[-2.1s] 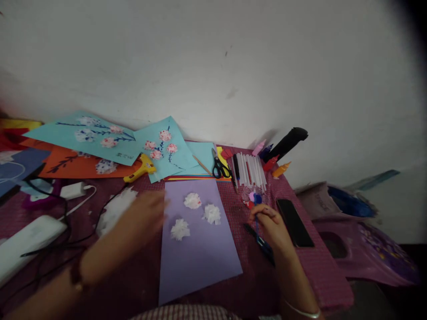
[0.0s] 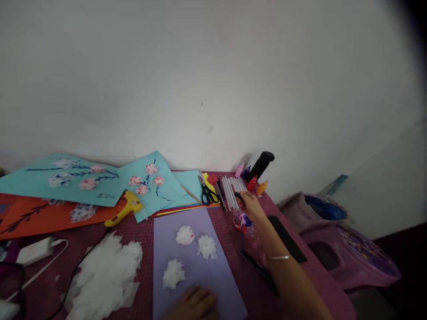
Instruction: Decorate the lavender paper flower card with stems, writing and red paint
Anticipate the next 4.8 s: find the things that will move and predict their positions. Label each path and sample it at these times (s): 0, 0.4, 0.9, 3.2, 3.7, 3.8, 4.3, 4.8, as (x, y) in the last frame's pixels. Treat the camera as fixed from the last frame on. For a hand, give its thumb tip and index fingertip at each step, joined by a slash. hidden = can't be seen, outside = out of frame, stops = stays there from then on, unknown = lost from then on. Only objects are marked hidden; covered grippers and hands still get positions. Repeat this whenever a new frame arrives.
black marker with blue tip: (222, 190) (222, 190) (222, 190) (248, 247) (256, 247) (257, 250) (229, 245) (231, 252)
black marker cap: (238, 196) (232, 226) (225, 223) stops
lavender paper flower card: (193, 264) (193, 264) (193, 264) (193, 264) (193, 264) (193, 264) (193, 264) (195, 278)
right hand: (235, 193)/(233, 193) (232, 218)/(231, 223) (222, 191)/(224, 188) (253, 251)/(243, 245) (258, 250)/(252, 243) (252, 254)/(248, 248) (224, 253)/(225, 247) (226, 258)/(230, 260)

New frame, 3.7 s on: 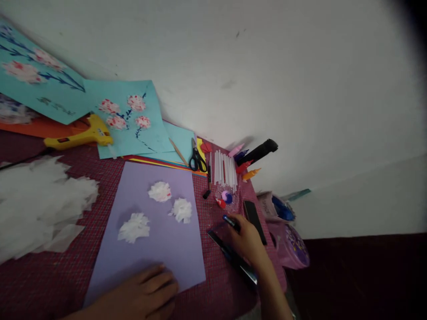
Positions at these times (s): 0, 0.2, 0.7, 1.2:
black marker with blue tip: (232, 223) (235, 226) (208, 214) (208, 221)
lavender paper flower card: (153, 229) (153, 229) (153, 229) (160, 237)
right hand: (231, 226)/(227, 218) (227, 228)/(223, 222) (198, 221)/(199, 215) (198, 225)/(202, 228)

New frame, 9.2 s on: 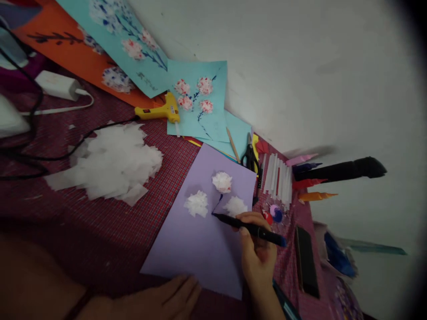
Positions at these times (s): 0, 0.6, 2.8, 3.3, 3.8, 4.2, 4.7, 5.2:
black marker with blue tip: (252, 229) (226, 262) (258, 222) (254, 224) (244, 241) (222, 259) (207, 265) (235, 240)
right hand: (243, 227)/(244, 224) (218, 260)/(215, 257) (256, 222)/(255, 216) (251, 224)/(250, 219) (241, 241)/(239, 236) (222, 261)/(217, 257) (209, 272)/(206, 262) (234, 239)/(231, 236)

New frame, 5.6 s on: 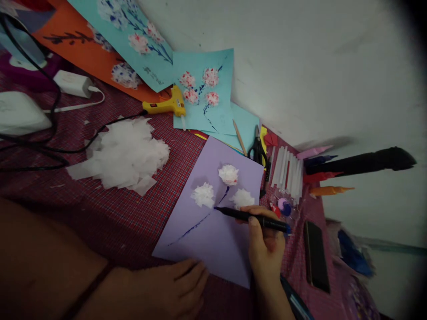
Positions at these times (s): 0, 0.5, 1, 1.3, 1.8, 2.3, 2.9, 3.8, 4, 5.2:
black marker with blue tip: (254, 219) (261, 209) (244, 232) (241, 224) (233, 240) (240, 226) (247, 226) (240, 227) (247, 225) (245, 225)
left hand: (182, 314)/(203, 301) (181, 317)/(202, 301) (185, 310)/(204, 300) (188, 311)/(204, 300) (189, 311)/(203, 298) outside/(203, 301) (183, 310)/(204, 298) (185, 311)/(204, 300) (183, 311)/(203, 299) (180, 314)/(202, 299)
right hand: (253, 218)/(252, 214) (259, 209)/(260, 205) (238, 230)/(242, 228) (237, 225)/(239, 220) (230, 240)/(228, 237) (239, 225)/(238, 223) (242, 227)/(244, 221) (235, 225)/(236, 222) (239, 224)/(240, 221) (238, 224)/(238, 220)

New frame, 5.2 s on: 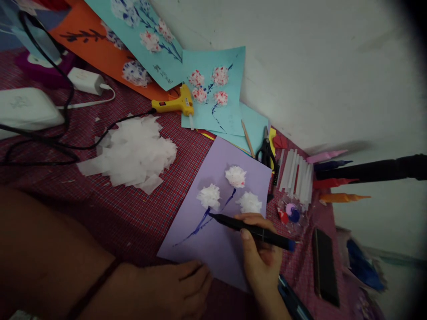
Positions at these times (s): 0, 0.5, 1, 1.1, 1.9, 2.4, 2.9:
black marker with blue tip: (254, 231) (246, 237) (246, 235) (244, 234) (244, 238) (244, 236) (242, 232)
left hand: (183, 317)/(205, 303) (183, 319)/(206, 302) (186, 291)/(202, 282) (187, 301)/(204, 290) outside/(205, 303) (186, 318)/(206, 302) outside/(206, 305)
right hand: (246, 229)/(246, 225) (240, 237)/(241, 235) (238, 235)/(239, 231) (236, 234)/(237, 229) (235, 233)/(235, 232) (236, 232)/(236, 231) (236, 231)/(236, 228)

